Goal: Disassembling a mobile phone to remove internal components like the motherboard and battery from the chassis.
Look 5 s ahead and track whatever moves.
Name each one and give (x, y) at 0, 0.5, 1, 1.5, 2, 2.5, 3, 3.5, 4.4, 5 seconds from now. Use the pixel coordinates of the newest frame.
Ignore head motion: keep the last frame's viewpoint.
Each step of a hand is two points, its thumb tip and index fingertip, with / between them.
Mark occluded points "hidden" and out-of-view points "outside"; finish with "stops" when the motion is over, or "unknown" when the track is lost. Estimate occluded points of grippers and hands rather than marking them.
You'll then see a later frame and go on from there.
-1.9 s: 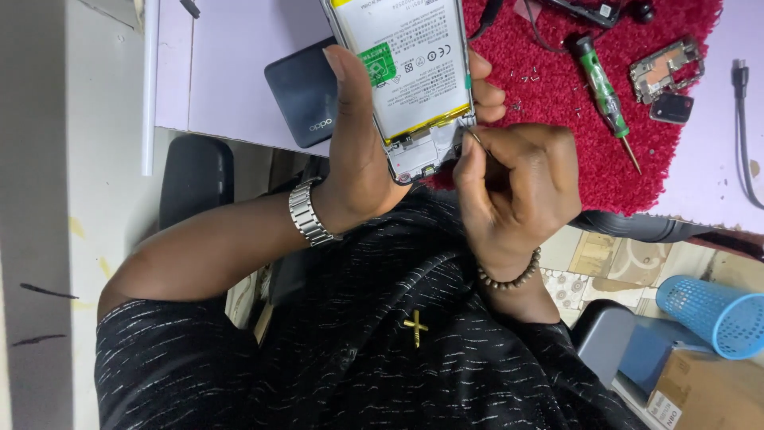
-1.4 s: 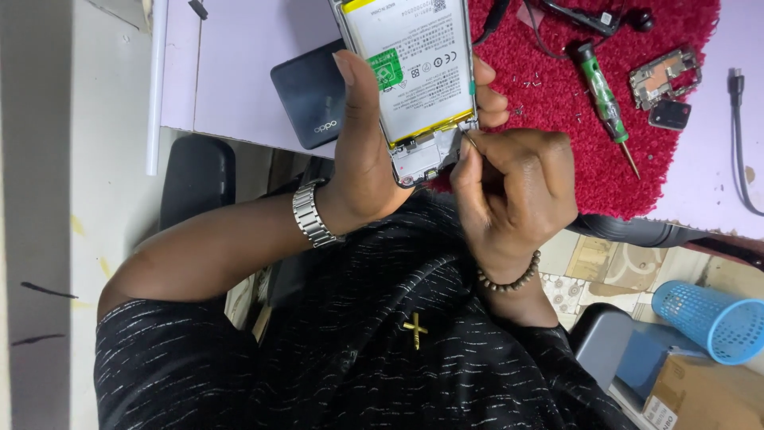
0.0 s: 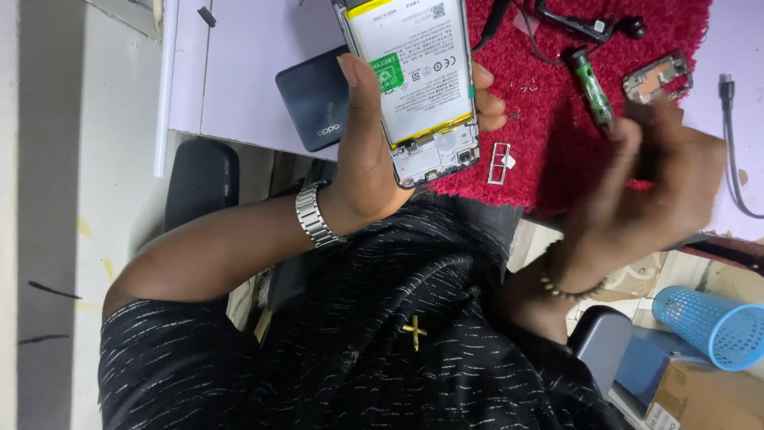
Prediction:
opened phone chassis with battery: (413, 74) (416, 70) (391, 101) (560, 130) (501, 146) (491, 141) (503, 144) (496, 148) stops
phone motherboard with copper foil: (657, 79) (657, 79) (657, 79) (657, 79) (657, 79) (657, 79) (677, 76) (613, 92) (527, 99) (526, 96)
thin metal pry blade: (580, 128) (684, 120) stops
left hand: (344, 70)/(476, 62) (351, 73)/(469, 24) (418, 191)/(420, 201) (440, 89)/(514, 80) (511, 166)/(496, 67) (506, 159)/(480, 74) (521, 160)/(509, 104) (507, 160)/(505, 92) (505, 157)/(491, 117) (501, 146)/(494, 73)
right hand: (628, 114)/(656, 98) (745, 117)/(739, 113) (502, 215)/(505, 154) (708, 103)/outside (604, 88)/(565, 34) (733, 52)/(735, 40) (693, 63)/(707, 54) (600, 65)/(650, 23) (479, 84)/(505, 65) (510, 60)/(498, 44)

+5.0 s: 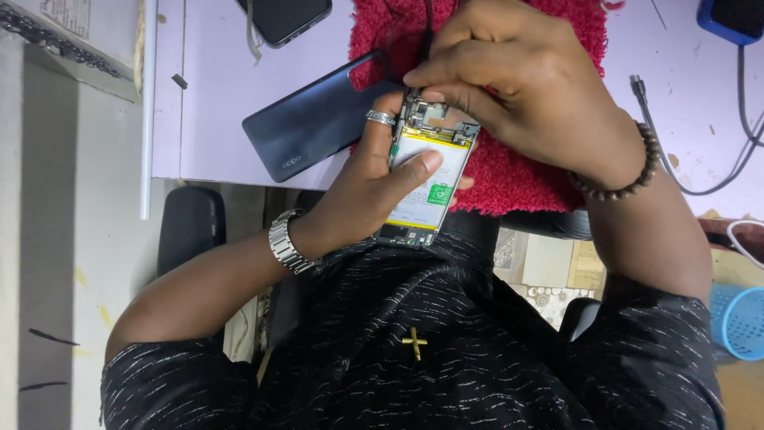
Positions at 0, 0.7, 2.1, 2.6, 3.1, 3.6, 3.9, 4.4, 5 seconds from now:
opened phone chassis with battery: (429, 161) (426, 168) (419, 162) (425, 164) (426, 159) (427, 161) (426, 163) (428, 163) (409, 173)
phone motherboard with copper foil: (439, 113) (430, 122) (423, 108) (430, 110) (437, 106) (436, 109) (431, 110) (428, 110) (409, 124)
left hand: (432, 156)/(424, 99) (416, 145)/(425, 88) (408, 143)/(394, 53) (411, 140)/(416, 70) (412, 142)/(413, 71) (417, 154)/(414, 76) (414, 150)/(412, 77) (415, 144)/(419, 92) (390, 121)/(409, 108)
right hand: (422, 87)/(410, 76) (417, 106)/(423, 66) (464, 118)/(459, 80) (466, 113)/(452, 77) (468, 137)/(476, 76) (452, 140)/(460, 95) (448, 138)/(458, 97) (460, 135)/(467, 103) (447, 154)/(461, 114)

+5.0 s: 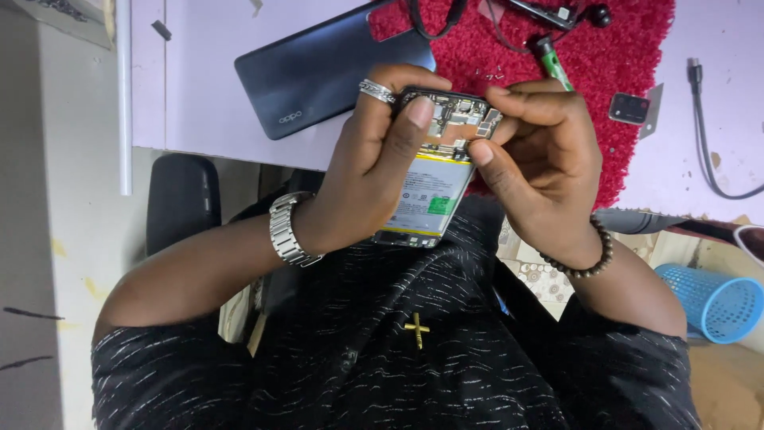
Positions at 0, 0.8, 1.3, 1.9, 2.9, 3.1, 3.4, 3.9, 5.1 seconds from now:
phone motherboard with copper foil: (454, 123) (451, 133) (452, 129) (445, 120) (448, 128) (450, 129) (447, 131) (442, 124) (439, 113)
left hand: (420, 108)/(441, 88) (418, 138)/(435, 98) (417, 138)/(440, 99) (406, 115)/(425, 84) (409, 131)/(432, 97) (409, 133)/(442, 105) (408, 135)/(432, 101) (399, 119)/(420, 88) (397, 106)/(419, 77)
right hand: (479, 145)/(501, 98) (456, 153)/(498, 108) (452, 146)/(492, 99) (465, 154)/(487, 85) (454, 153)/(482, 98) (453, 150)/(483, 99) (450, 150)/(479, 103) (461, 149)/(484, 87) (482, 127)/(479, 78)

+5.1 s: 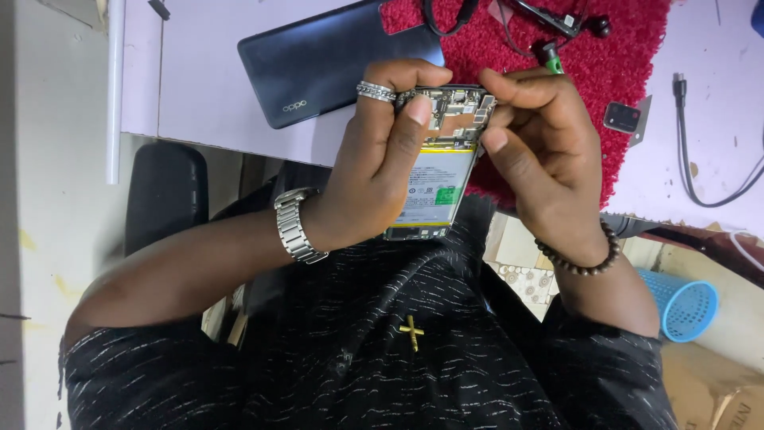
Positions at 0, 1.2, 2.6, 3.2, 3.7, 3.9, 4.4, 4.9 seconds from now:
opened phone chassis with battery: (439, 162) (442, 149) (446, 155) (444, 154) (445, 130) (446, 131) (440, 120) (501, 144)
phone motherboard with copper foil: (454, 115) (464, 97) (472, 107) (468, 104) (454, 78) (452, 78) (440, 64) (473, 63)
left hand: (417, 105)/(436, 78) (432, 109)/(461, 59) (435, 110)/(468, 69) (436, 110)/(467, 68) (413, 77)/(445, 42) (411, 81)/(441, 41) (405, 79)/(431, 30) (477, 125)/(524, 96)
right hand: (493, 130)/(492, 82) (481, 112)/(515, 67) (454, 125)/(514, 70) (451, 123)/(511, 67) (425, 177)/(447, 124) (417, 172)/(439, 113) (392, 191)/(436, 107) (487, 202)/(508, 122)

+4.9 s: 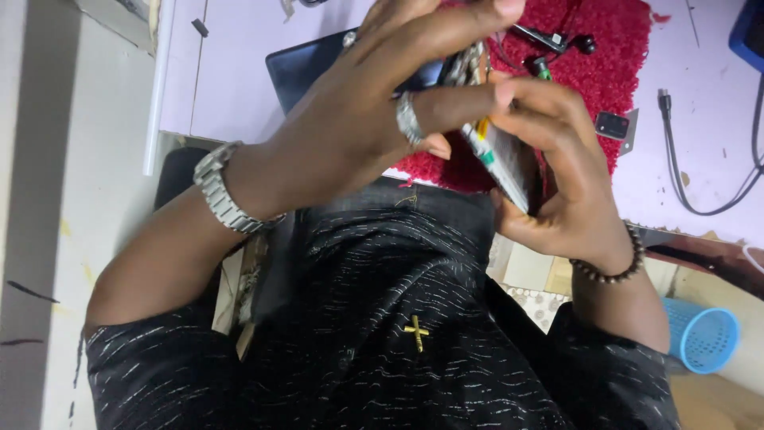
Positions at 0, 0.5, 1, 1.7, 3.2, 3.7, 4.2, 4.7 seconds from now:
opened phone chassis with battery: (492, 137) (493, 211) (488, 180) (497, 136) (513, 135) stops
left hand: (472, 123)/(506, 90) (467, 216)/(474, 207) (445, 137)/(468, 167) (512, 120)/(497, 121) (481, 100)/(486, 117) (495, 103)/(483, 119) (504, 88)/(497, 100) (492, 98)/(506, 109)
right hand: (481, 193)/(496, 116) (512, 244)/(485, 190) (496, 188)/(503, 171) (501, 141)/(509, 134) (512, 139)/(520, 133) (511, 135)/(518, 130) stops

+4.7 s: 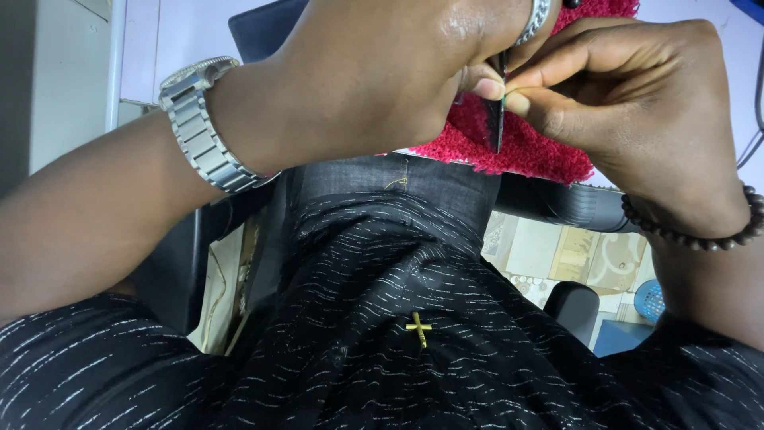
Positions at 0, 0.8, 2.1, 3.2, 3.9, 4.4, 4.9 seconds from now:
left hand: (473, 54)/(488, 63) (500, 70)/(485, 64) (478, 41)/(495, 42) (479, 47)/(481, 52) (466, 41)/(477, 52) (485, 50)/(492, 35) (478, 49)/(497, 62)
right hand: (496, 93)/(503, 84) (496, 95)/(502, 80) (500, 85)/(504, 76) (497, 87)/(501, 80) (495, 90)/(501, 80) (493, 88)/(499, 72) (443, 129)/(456, 32)

